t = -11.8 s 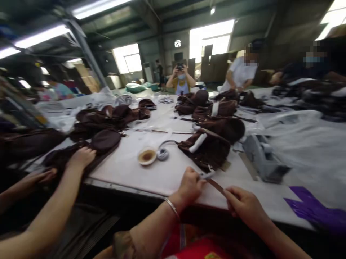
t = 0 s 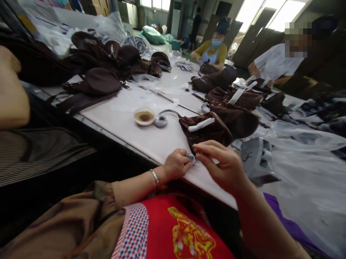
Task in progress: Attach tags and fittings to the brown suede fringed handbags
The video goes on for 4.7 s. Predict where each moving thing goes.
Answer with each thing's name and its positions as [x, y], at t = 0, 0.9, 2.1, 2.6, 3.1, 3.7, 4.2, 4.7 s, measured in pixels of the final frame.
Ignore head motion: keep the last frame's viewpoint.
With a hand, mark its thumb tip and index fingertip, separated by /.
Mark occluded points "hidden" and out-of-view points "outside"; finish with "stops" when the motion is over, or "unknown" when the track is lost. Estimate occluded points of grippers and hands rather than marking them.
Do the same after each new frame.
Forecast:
right hand: [196, 160]/[189, 155] [193, 162]/[190, 163] [192, 162]/[192, 166] [192, 160]/[191, 164] [193, 161]/[194, 167] [191, 160]/[192, 163] [192, 159]/[193, 164] [193, 171]/[189, 162]

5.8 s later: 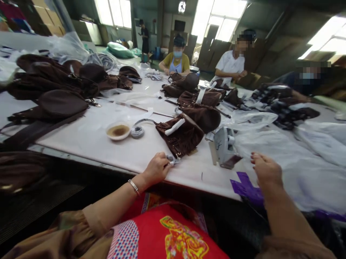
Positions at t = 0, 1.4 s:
right hand: [253, 155]/[250, 155] [190, 171]/[189, 170]

